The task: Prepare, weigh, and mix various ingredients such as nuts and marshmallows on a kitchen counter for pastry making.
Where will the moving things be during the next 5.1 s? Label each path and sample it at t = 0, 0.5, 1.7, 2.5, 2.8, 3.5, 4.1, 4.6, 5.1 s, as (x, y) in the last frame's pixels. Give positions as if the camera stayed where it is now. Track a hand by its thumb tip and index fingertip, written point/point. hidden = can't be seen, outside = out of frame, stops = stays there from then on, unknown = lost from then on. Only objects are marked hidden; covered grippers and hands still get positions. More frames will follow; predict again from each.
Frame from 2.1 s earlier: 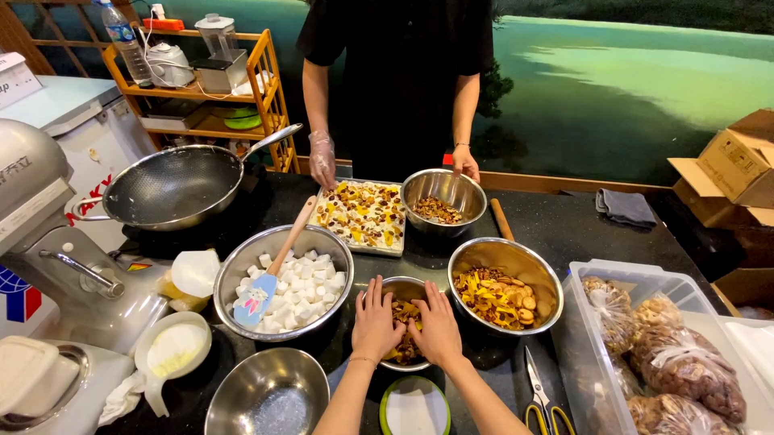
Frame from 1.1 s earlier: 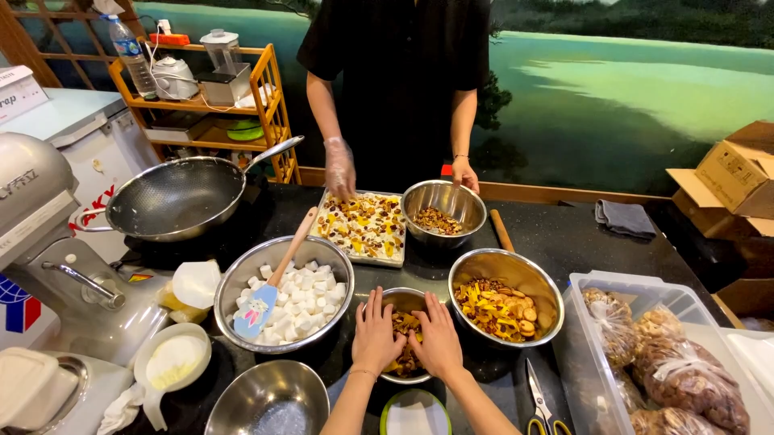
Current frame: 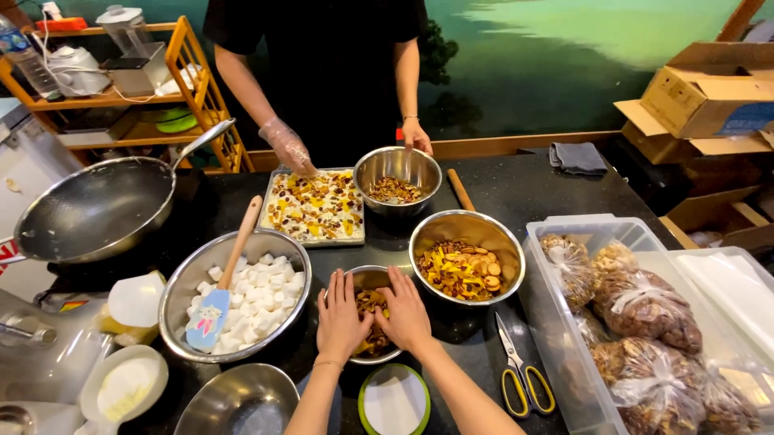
left hand: (369, 309)/(349, 273) (369, 309)/(352, 277) (369, 309)/(355, 288) (369, 309)/(356, 295) stops

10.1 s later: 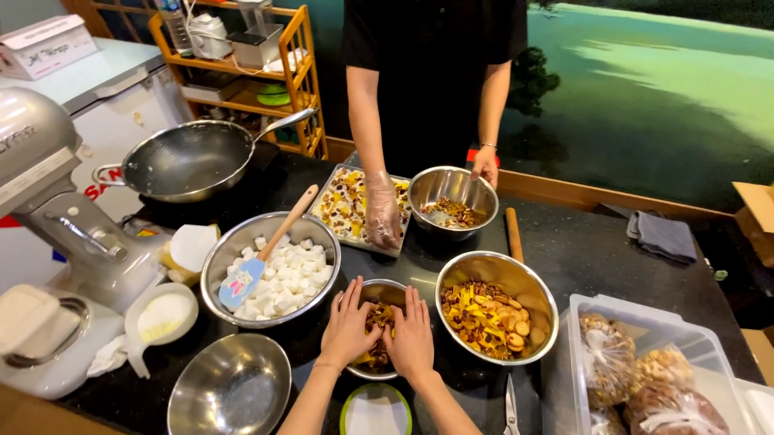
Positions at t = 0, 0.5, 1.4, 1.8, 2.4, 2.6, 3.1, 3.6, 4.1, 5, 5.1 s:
green and white kitchen scale: (375, 414) (375, 414) (375, 414) (375, 414) (375, 414) (375, 414) (375, 414) (375, 414) (413, 430) (425, 430) (425, 430)
left hand: (379, 325)/(372, 313) (376, 323)/(371, 307) (353, 308)/(357, 296) (169, 355)/(171, 347) (291, 365)/(293, 359) (365, 368)/(365, 353) (404, 376)/(403, 369) (372, 381)/(370, 375) outside/(402, 394) (361, 353)/(369, 363) (356, 351)/(350, 370)
right hand: (387, 324)/(394, 306) (383, 322)/(391, 304) (396, 313)/(400, 294) (431, 374)/(438, 364) (415, 418)/(419, 408) (434, 424)/(434, 416) (498, 357)/(483, 358) (513, 365)/(488, 370) (452, 415)/(440, 411) (501, 370)/(482, 373) (503, 366)/(487, 370)

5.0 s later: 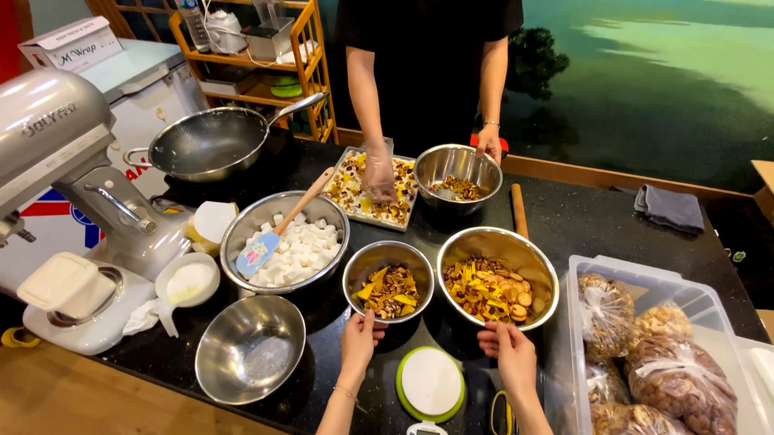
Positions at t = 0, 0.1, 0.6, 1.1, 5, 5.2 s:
crumpled white tissue: (141, 318) (141, 318) (141, 318) (141, 318) outside outside
left hand: (370, 311)/(378, 321) (366, 309)/(360, 327) (419, 293)/(387, 248) (410, 313)/(394, 269) outside outside
right hand: (502, 322)/(484, 327) (504, 318)/(489, 323) (451, 323)/(472, 317) (459, 311)/(479, 316) outside outside

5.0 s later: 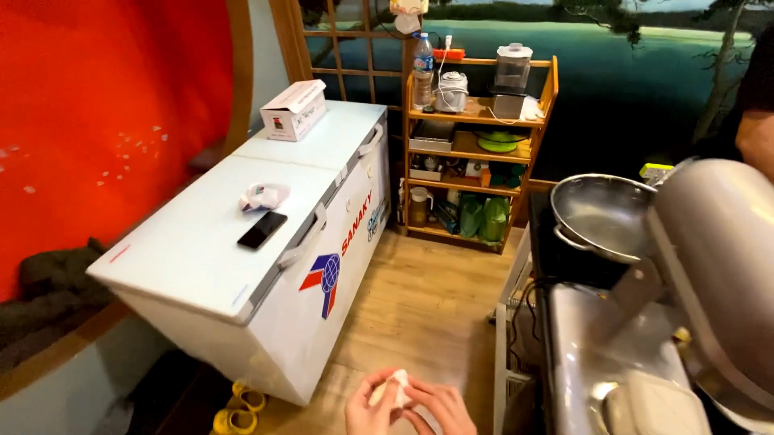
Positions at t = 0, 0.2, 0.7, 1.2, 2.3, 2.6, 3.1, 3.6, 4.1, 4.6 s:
crumpled white tissue: (398, 388) (396, 317) (430, 191) (506, 175) hidden hidden hidden hidden hidden hidden
left hand: (395, 379)/(396, 374) (405, 335)/(406, 328) (430, 220)/(425, 223) (469, 171)/(468, 171) (499, 270)/(492, 270) outside/(489, 433) outside outside outside outside
right hand: (402, 411)/(403, 389) (404, 332)/(401, 327) (438, 203)/(436, 201) (515, 185)/(516, 182) (465, 330)/(469, 337) outside unknown

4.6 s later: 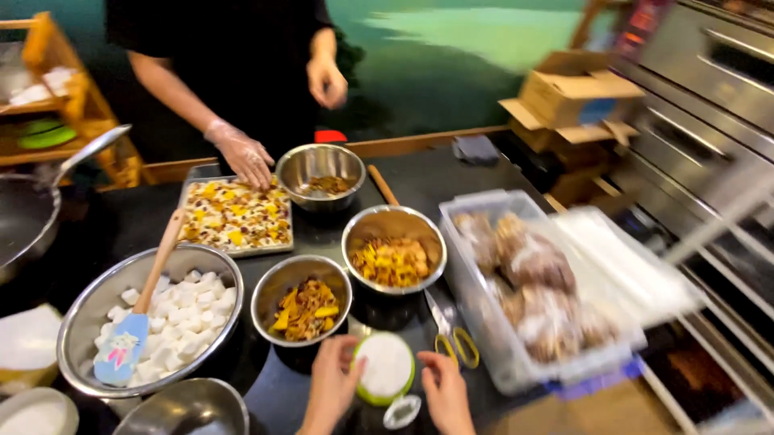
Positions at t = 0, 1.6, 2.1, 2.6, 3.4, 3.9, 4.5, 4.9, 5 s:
small steel bowl of nuts and dried fruit: (301, 301) hidden (447, 160) (454, 172) (460, 164) stops
large steel bowl of crackers, nuts and dried fruit: (393, 249) (487, 202) (592, 140) (546, 169) (529, 176) stops
green and white kitchen scale: (383, 367) hidden hidden hidden hidden (312, 369) (319, 363) (359, 302) (359, 298)
right hand: (426, 371)/(421, 356) (530, 243)/(516, 249) (620, 164)/(611, 176) (573, 182)/(574, 192) (562, 186)/(562, 185) (382, 285)/(369, 277) (412, 344)/(408, 337) (408, 318)/(403, 312) (398, 309)/(394, 298)

